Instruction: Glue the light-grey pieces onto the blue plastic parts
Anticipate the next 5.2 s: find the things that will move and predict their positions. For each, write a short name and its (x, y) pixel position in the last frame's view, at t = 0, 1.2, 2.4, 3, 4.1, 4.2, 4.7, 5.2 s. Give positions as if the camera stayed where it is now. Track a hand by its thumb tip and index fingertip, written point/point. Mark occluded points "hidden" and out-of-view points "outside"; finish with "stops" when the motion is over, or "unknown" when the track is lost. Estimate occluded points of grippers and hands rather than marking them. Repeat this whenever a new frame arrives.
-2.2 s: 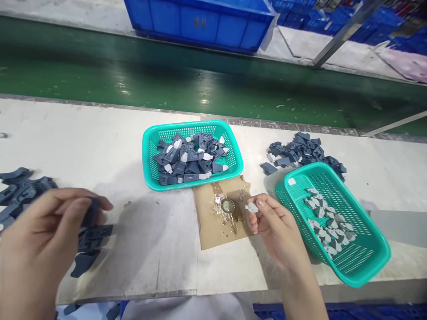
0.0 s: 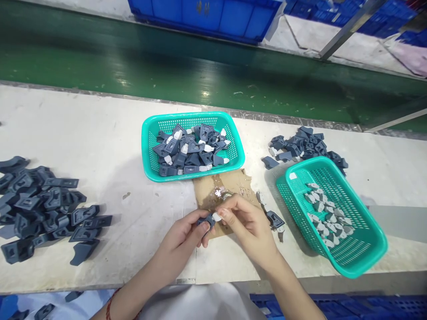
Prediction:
blue plastic part: (207, 221) (204, 236) (184, 145) stops
small light-grey piece: (217, 216) hidden (194, 144) stops
small light-grey piece: hidden hidden hidden (242, 199) (231, 197) (231, 196) (228, 197) (228, 196)
left hand: (210, 220)/(215, 229) (216, 238)/(216, 249) (73, 179)/(65, 166) unknown
right hand: (220, 209)/(220, 221) (210, 224)/(211, 239) (291, 206)/(294, 199) (238, 202)/(235, 196) (236, 200)/(236, 202) (235, 199)/(233, 198) (235, 199)/(226, 200) (235, 198)/(229, 200)

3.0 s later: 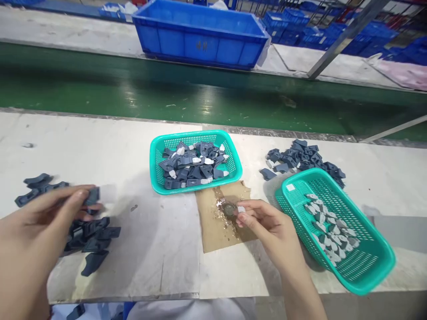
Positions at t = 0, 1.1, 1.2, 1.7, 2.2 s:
small light-grey piece: (241, 210) (232, 208) (232, 207) (229, 208) (228, 207)
right hand: (237, 213)/(235, 207) (236, 211)/(236, 212) (235, 210)/(233, 209) (235, 210)/(227, 211) (235, 209)/(229, 210)

